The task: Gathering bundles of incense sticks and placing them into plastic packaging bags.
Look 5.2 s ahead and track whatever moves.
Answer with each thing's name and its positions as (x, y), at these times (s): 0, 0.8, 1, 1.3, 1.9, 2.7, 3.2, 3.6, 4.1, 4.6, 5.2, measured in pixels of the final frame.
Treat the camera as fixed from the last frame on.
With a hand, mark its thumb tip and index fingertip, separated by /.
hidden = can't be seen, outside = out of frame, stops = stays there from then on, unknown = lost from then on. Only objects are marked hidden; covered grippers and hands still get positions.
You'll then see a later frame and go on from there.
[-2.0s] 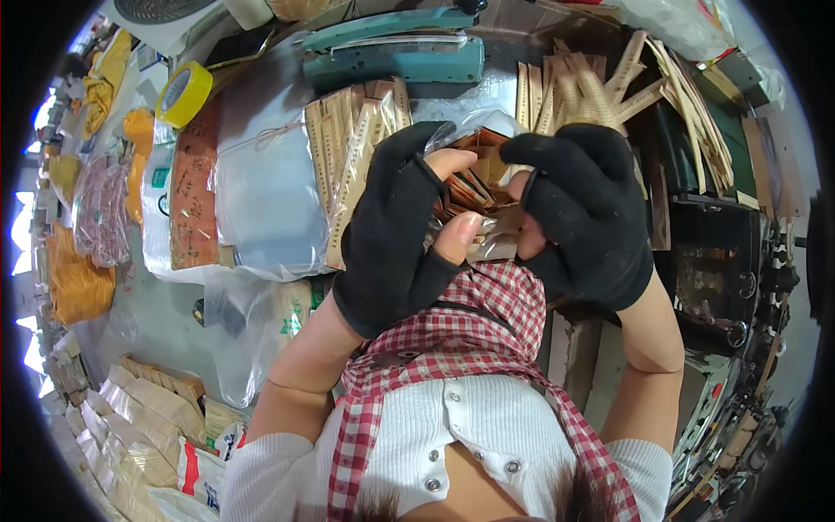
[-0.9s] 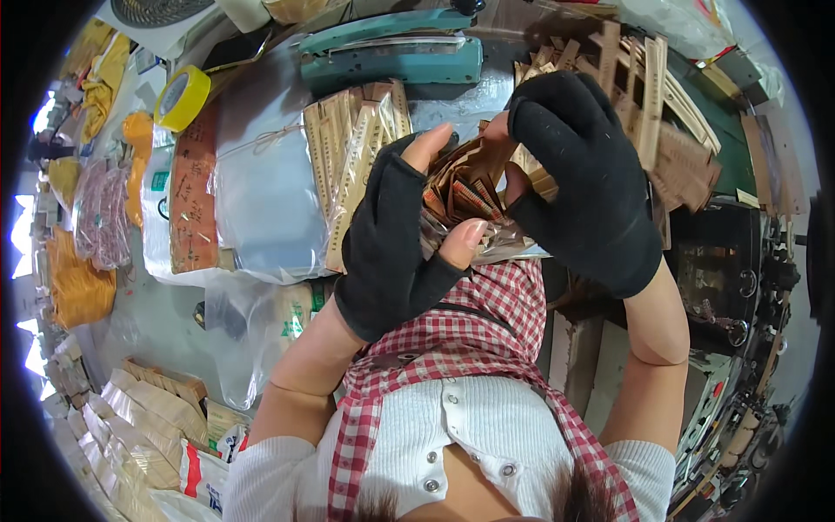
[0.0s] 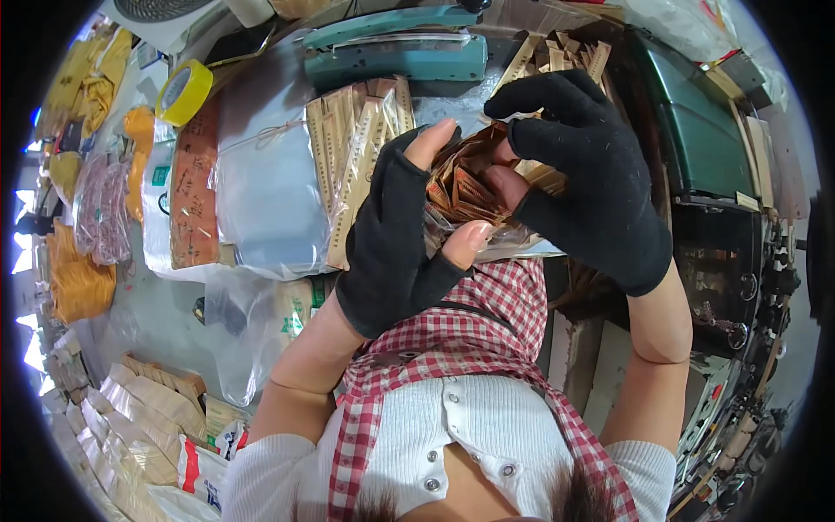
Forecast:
clear bag filled with tan paper-sleeved sticks: (470, 189) (474, 85) (448, 150) (459, 143) stops
bundle of tan paper-sleeved sticks: (555, 63) (555, 63) (555, 63) (625, 136) (634, 207) (709, 136) (704, 114) (596, 239) (417, 308) (413, 301) (424, 308)
left hand: (477, 223)/(444, 120) (452, 96)/(442, 91) (416, 254)/(425, 241) (591, 163)/(568, 102) (555, 231)/(543, 195) (633, 214)/(610, 59) (627, 197)/(603, 67) (525, 231)/(536, 176) (313, 255)/(296, 238) (274, 221)/(282, 225) (292, 250)/(288, 245)
right hand: (517, 168)/(527, 156) (519, 169)/(545, 131) (494, 239)/(498, 212) (619, 92)/(623, 105) (560, 251)/(555, 216) (583, 194)/(625, 118) (602, 182)/(618, 103) (545, 219)/(508, 129) (529, 177)/(493, 161) (525, 174)/(492, 164) (537, 178)/(503, 169)

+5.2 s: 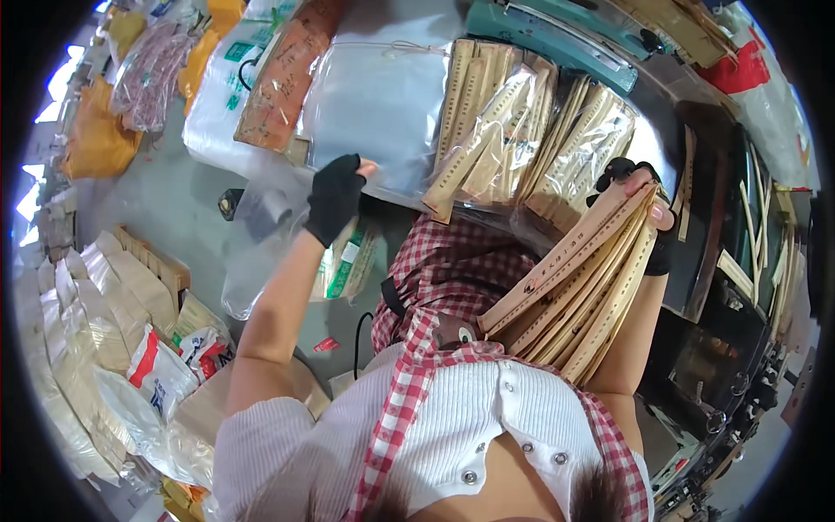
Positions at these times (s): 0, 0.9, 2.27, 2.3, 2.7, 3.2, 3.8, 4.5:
bundle of tan paper-sleeved sticks: (584, 281) (579, 279) (575, 274) (576, 276) (589, 281) (587, 245) (568, 251) (740, 241)
clear plastic bag: (376, 124) (378, 120) (547, 100) (559, 102) (602, 195) (618, 209) (577, 233) (751, 239)
left hand: (371, 172)/(368, 166) (351, 130)/(345, 139) (632, 173)/(633, 163) (643, 185)/(646, 175) (585, 276)/(603, 270) (592, 212)/(596, 197) (538, 284)/(548, 260) (777, 162)/(767, 145)
right hand: (659, 211)/(630, 189) (650, 209)/(623, 188) (613, 189)/(596, 158) (616, 187)/(601, 158) (636, 254)/(610, 215) (611, 255)/(612, 246) (580, 309)/(586, 304) (791, 274)/(792, 272)

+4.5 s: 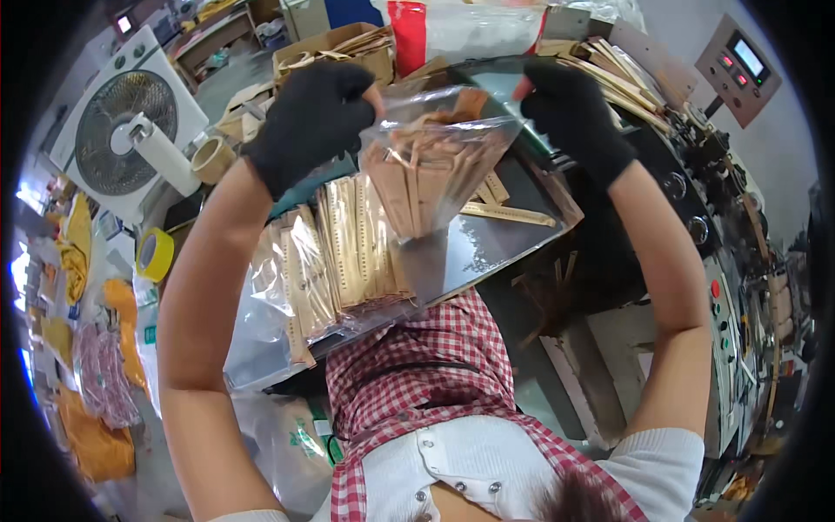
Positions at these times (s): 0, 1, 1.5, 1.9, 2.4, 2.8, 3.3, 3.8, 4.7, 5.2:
bundle of tan paper-sleeved sticks: (431, 172) (326, 254) (330, 240) (332, 245) (327, 268) (343, 243) (324, 238) stops
clear plastic bag: (437, 157) (305, 241) (331, 243) (334, 249) (327, 268) (343, 243) (324, 238) stops
bundle of tan paper-sleeved sticks: hidden (576, 88) (576, 88) (576, 88) (576, 88) (562, 116) (514, 118) (403, 196) (432, 179) (432, 185)
single tan paper-sleeved stick: hidden hidden hidden hidden hidden hidden hidden (405, 298) (396, 266) hidden
single tan paper-sleeved stick: hidden hidden hidden hidden hidden hidden hidden (452, 298) (452, 298) (520, 286)
teal heat sealer: (320, 180) (320, 180) (272, 183) (295, 179) stops
left hand: (370, 103)/(364, 103) (358, 277)/(334, 238) (313, 215)/(320, 211) (297, 232)/(289, 226) (302, 259)/(280, 243) (399, 224)/(373, 185) (483, 148)/(478, 140) (378, 160)/(381, 159) (393, 294)/(392, 286) (426, 185)/(382, 188)
right hand: (526, 97)/(524, 96) (332, 187)/(316, 170) (284, 127)/(293, 112) (331, 151)/(329, 143) (443, 118)/(446, 77) (609, 87)/(623, 91) (562, 84)/(579, 91) (413, 183)/(425, 175) (481, 315)/(485, 306) (550, 305)/(543, 286)

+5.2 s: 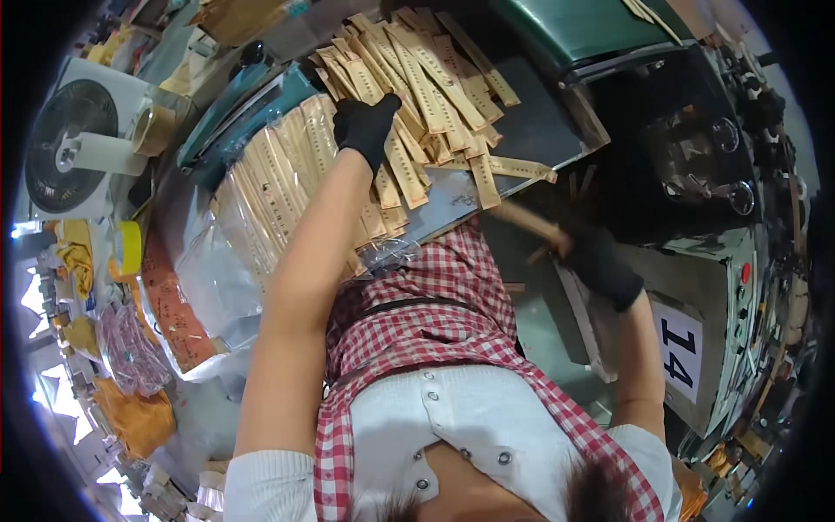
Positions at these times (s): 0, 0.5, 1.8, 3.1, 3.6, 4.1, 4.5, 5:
bundle of tan paper-sleeved sticks: (411, 98) (428, 98) (411, 157) (410, 98) (423, 111) (393, 85) (345, 111) (373, 277)
single tan paper-sleeved stick: (524, 219) (466, 156) hidden hidden hidden hidden hidden hidden
left hand: (403, 98)/(353, 106) (423, 95)/(372, 93) (406, 146)/(402, 126) (381, 41)/(406, 36) (410, 65)/(412, 67) (412, 157)/(316, 32) (369, 134)/(355, 67) (349, 217)/(369, 170)
right hand: (557, 255)/(551, 230) (516, 223)/(517, 187) (402, 165)/(397, 152) (383, 76)/(392, 55) (412, 82)/(404, 75) (409, 173)/outside (356, 195)/(368, 54) (348, 211)/(322, 177)

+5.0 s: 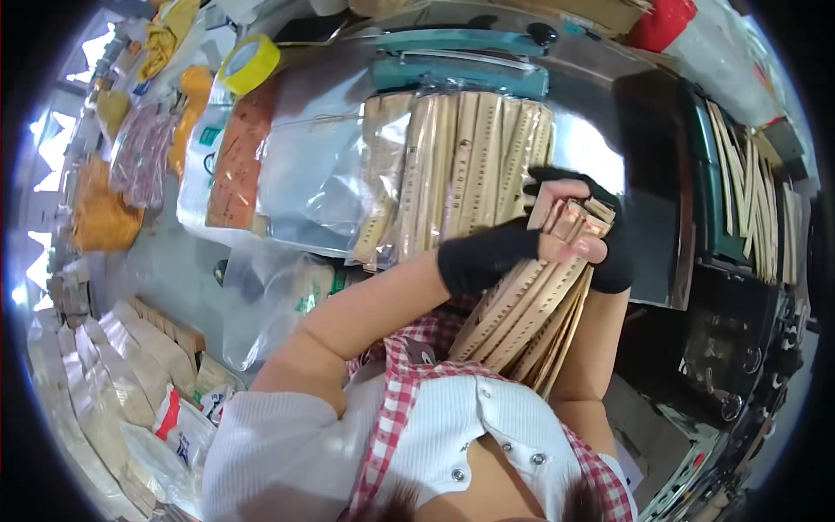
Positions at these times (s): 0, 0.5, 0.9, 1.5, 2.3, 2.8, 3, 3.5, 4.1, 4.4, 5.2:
bundle of tan paper-sleeved sticks: (535, 300) (522, 300) (525, 306) (531, 302) (520, 295) (531, 299) (523, 293) (534, 311) (542, 297) (545, 306) (499, 269)
clear plastic bag: hidden hidden hidden (318, 196) (489, 159) (529, 154) (508, 151) (539, 146) (525, 168) (511, 171) (503, 251)
single tan paper-sleeved stick: hidden hidden hidden hidden hidden (492, 276) (482, 272) (479, 291) (490, 264) (496, 259) (596, 330)
left hand: (570, 247)/(585, 218) (427, 170)/(399, 157) (360, 162)/(350, 151) (323, 222)/(304, 195) (467, 50)/(480, 37) (486, 128)/(483, 129) (511, 144)/(512, 136) (508, 167)/(500, 163) (494, 179)/(492, 182) (500, 105)/(487, 111) (426, 322)/(433, 289)
right hand: (579, 245)/(551, 189) (577, 241)/(546, 196) (585, 239)/(553, 190) (590, 234)/(560, 190) (573, 235)/(542, 192) (590, 244)/(555, 199) (577, 239)/(544, 194) (562, 301)/(542, 228) (582, 234)/(565, 203) (587, 250)/(571, 204) (516, 334)/(545, 318)

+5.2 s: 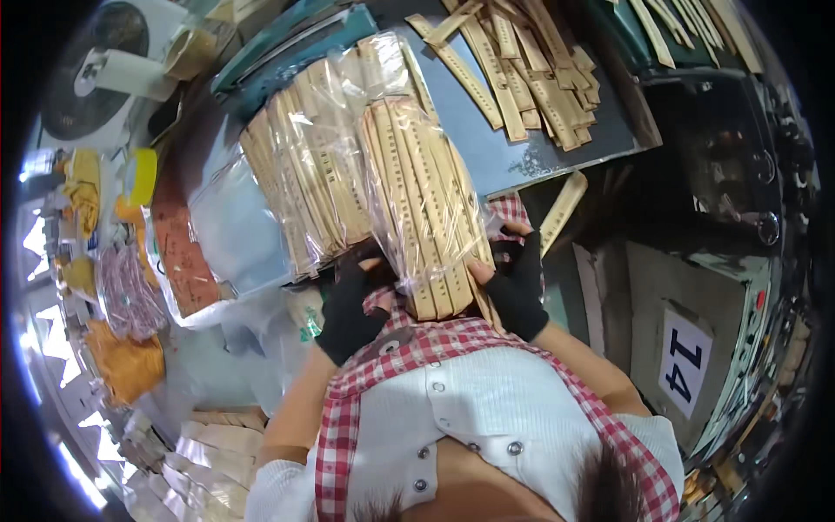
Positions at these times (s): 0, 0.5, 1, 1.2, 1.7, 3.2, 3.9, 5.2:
bundle of tan paper-sleeved sticks: (424, 209) (435, 186) (467, 187) (466, 192) (461, 210) (351, 284) (245, 242) (330, 149)
clear plastic bag: (417, 189) (423, 164) (444, 147) (449, 160) (452, 157) (328, 231) (230, 229) (326, 136)
single tan paper-sleeved stick: (561, 213) (561, 213) (596, 255) (608, 273) (463, 255) hidden hidden hidden
teal heat sealer: (290, 55) (290, 55) (290, 55) (290, 55) (290, 55) (290, 55) (290, 55) (264, 60)
left hand: (389, 296)/(377, 263) (383, 246)/(381, 226) (431, 227)/(428, 211) (445, 206)/(435, 198) (455, 172)/(443, 167) (230, 230)/(247, 183) (273, 252)/(256, 200) (300, 101)/(323, 92)
right hand: (476, 262)/(501, 229) (516, 255)/(524, 246) (541, 312)/(536, 317) (585, 304)/(570, 312) (434, 394)/(453, 377) (451, 119)/(439, 49) (216, 230)/(196, 203) outside

